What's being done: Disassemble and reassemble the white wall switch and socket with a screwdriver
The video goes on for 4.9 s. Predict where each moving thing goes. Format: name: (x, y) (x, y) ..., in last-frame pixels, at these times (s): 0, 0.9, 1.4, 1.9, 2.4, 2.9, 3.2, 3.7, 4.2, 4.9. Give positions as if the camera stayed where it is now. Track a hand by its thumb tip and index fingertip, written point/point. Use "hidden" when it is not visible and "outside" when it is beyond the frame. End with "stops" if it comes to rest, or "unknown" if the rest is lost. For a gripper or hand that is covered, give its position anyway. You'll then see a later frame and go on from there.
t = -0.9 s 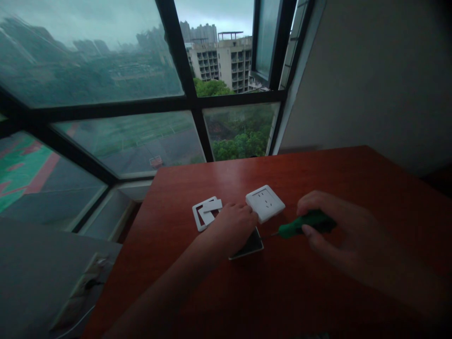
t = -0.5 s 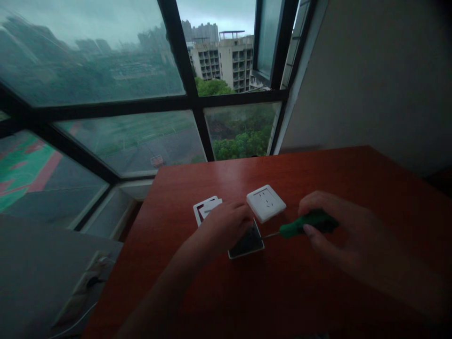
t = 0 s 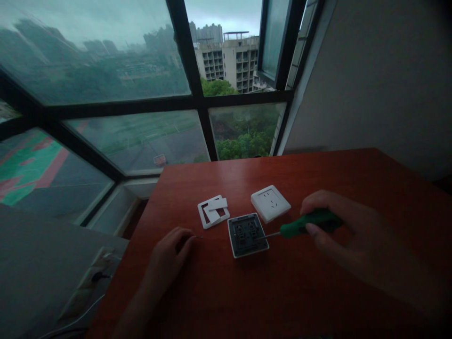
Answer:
green-handled screwdriver: (304, 224) (274, 219) (254, 217) (248, 210) (245, 207) (240, 208) (239, 212) (240, 205) (243, 203) (242, 209)
small metal screw: (196, 236) (186, 241) (183, 242) stops
left hand: (194, 238)/(194, 239) (186, 239)/(187, 237) (250, 257)/(241, 221) stops
right hand: (311, 226)/(305, 219) (282, 219)/(274, 211) (242, 218)/(246, 221) (244, 213)/(235, 209) (245, 214)/(222, 195) (239, 215)/(226, 199) (236, 217)/(225, 212) (237, 213)/(230, 201) (236, 207)/(233, 198) (234, 216)/(230, 207)

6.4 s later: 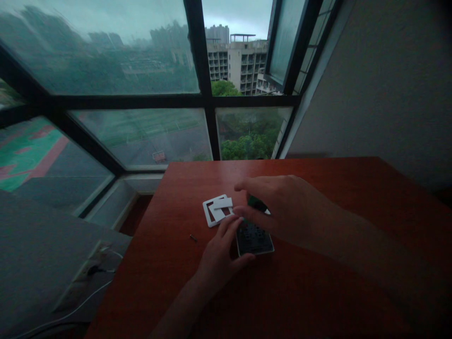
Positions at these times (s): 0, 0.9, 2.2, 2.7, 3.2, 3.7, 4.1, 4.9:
green-handled screwdriver: (255, 203) (255, 202) (252, 210) (298, 206) (300, 222) (295, 224) stops
left hand: (249, 255)/(244, 222) (250, 256)/(245, 221) (250, 256)/(244, 221) (239, 245)/(239, 222) (237, 235)/(237, 239) (233, 235)/(237, 240) (231, 230)/(233, 233) (231, 237)/(235, 237)
right hand: (243, 208)/(239, 197) (245, 204)/(241, 187) (253, 222)/(232, 205) (303, 204)/(297, 189) (305, 220)/(298, 207) (301, 224)/(293, 212) stops

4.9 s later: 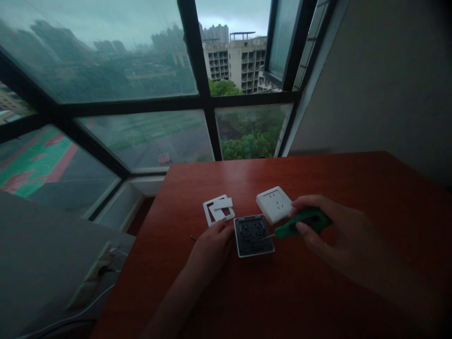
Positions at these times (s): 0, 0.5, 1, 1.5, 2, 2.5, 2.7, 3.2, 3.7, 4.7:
green-handled screwdriver: (296, 225) (296, 225) (296, 225) (296, 225) (327, 219) (336, 225) (334, 226) (331, 229) (350, 235) (278, 207)
dark switch mechanism: (253, 235) (253, 235) (253, 235) (253, 235) (253, 235) (256, 235) (255, 236) (257, 237) (236, 235) (237, 249)
white mounting box: (254, 241) (254, 241) (254, 241) (254, 241) (254, 241) (254, 241) (254, 241) (254, 241) (254, 241) (250, 211)
left hand: (233, 237)/(237, 236) (228, 241)/(228, 247) (211, 243)/(213, 246) (197, 238)/(196, 240) (228, 248)/(230, 232) (253, 257)/(254, 227) (252, 259)/(252, 224) (260, 263)/(259, 222) (234, 255)/(233, 216) (234, 268)/(235, 231)
right hand: (302, 224)/(294, 209) (301, 224)/(296, 211) (302, 224)/(295, 209) (302, 223)/(295, 208) (334, 210)/(332, 208) (343, 217)/(342, 215) (340, 219)/(339, 215) (336, 223)/(336, 218) (341, 217)/(340, 219) (269, 208)/(268, 210)

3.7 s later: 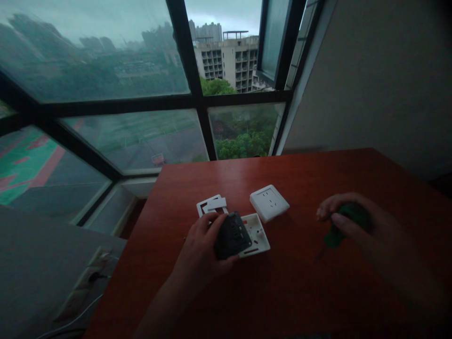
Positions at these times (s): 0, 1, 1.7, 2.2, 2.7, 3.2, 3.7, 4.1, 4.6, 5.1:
green-handled screwdriver: (339, 231) (271, 206) (250, 200) (236, 196) (253, 226) (254, 227) hidden hidden hidden (251, 220)
dark switch mechanism: (230, 235) (231, 250) (235, 245) (235, 240) stops
white mounting box: (253, 235) (243, 211) (199, 197) (175, 189) stops
white rocker button: (210, 210) (210, 210) (210, 210) (210, 210) (212, 214) (212, 224) (228, 240) stops
left hand: (229, 255)/(227, 217) (229, 268)/(229, 231) (239, 261)/(241, 228) (212, 219)/(212, 204) (218, 219)/(214, 204) (216, 235)/(215, 214) (230, 255)/(233, 227) (230, 253)/(233, 226) (229, 253)/(232, 225) (219, 204)/(221, 195)
right hand: (331, 213)/(330, 215) (263, 207)/(262, 209) unknown

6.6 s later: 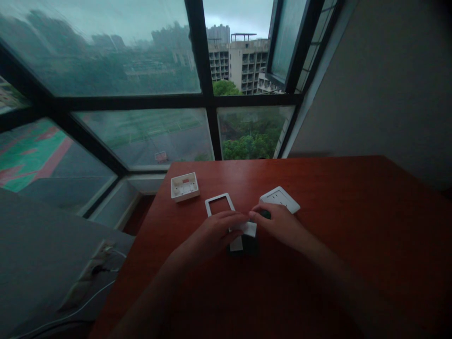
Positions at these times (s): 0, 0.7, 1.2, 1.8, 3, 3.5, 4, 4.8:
green-handled screwdriver: (266, 215) (265, 231) (261, 229) (264, 233) (261, 227) (260, 225) stops
white rocker button: (246, 229) (250, 236) stops
left hand: (241, 232)/(252, 224) (237, 257)/(244, 230) (234, 257)/(247, 231) (239, 258)/(247, 231) (238, 230)/(240, 222) (239, 231)/(241, 220) (239, 230)/(242, 221) (242, 227)/(242, 221)
right hand: (251, 213)/(250, 216) (256, 233)/(257, 232) (249, 231)/(247, 226) (254, 239)/(249, 219) (250, 238)/(250, 225) (250, 233)/(249, 224) (250, 229)/(248, 221) (251, 227)/(249, 223)

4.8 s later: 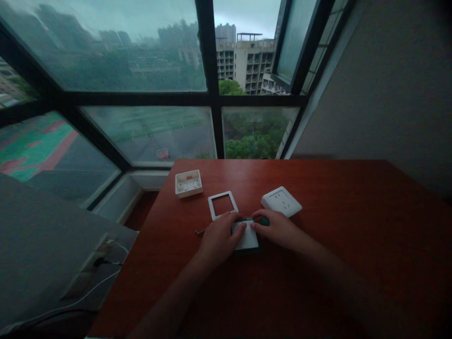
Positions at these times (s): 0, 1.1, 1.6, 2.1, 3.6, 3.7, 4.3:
green-handled screwdriver: (263, 221) (274, 225) (273, 227) (273, 229) (283, 226) (284, 223) (299, 196)
dark switch mechanism: (245, 237) (245, 237) (245, 237) (245, 237) (192, 212) (182, 213) (173, 210)
white square switch frame: (223, 206) (224, 206) (222, 204) (245, 238) (192, 210) (182, 211) (173, 209)
white rocker button: (240, 235) (239, 238) (239, 238) (239, 238) (188, 211) (178, 211) (169, 210)
white rocker button: (251, 234) (249, 236) (249, 236) (249, 236) (195, 209) (185, 209) (177, 207)
left hand: (244, 225)/(244, 220) (228, 214)/(223, 192) (229, 210)/(224, 189) (245, 260)/(254, 221) (199, 218)/(190, 194) (189, 217)/(178, 195) (182, 204)/(171, 190)
right hand: (252, 225)/(250, 221) (259, 226)/(258, 217) (260, 228)/(258, 217) (260, 229)/(256, 219) (273, 230)/(264, 211) (275, 227)/(264, 209) (284, 197)/(282, 189)

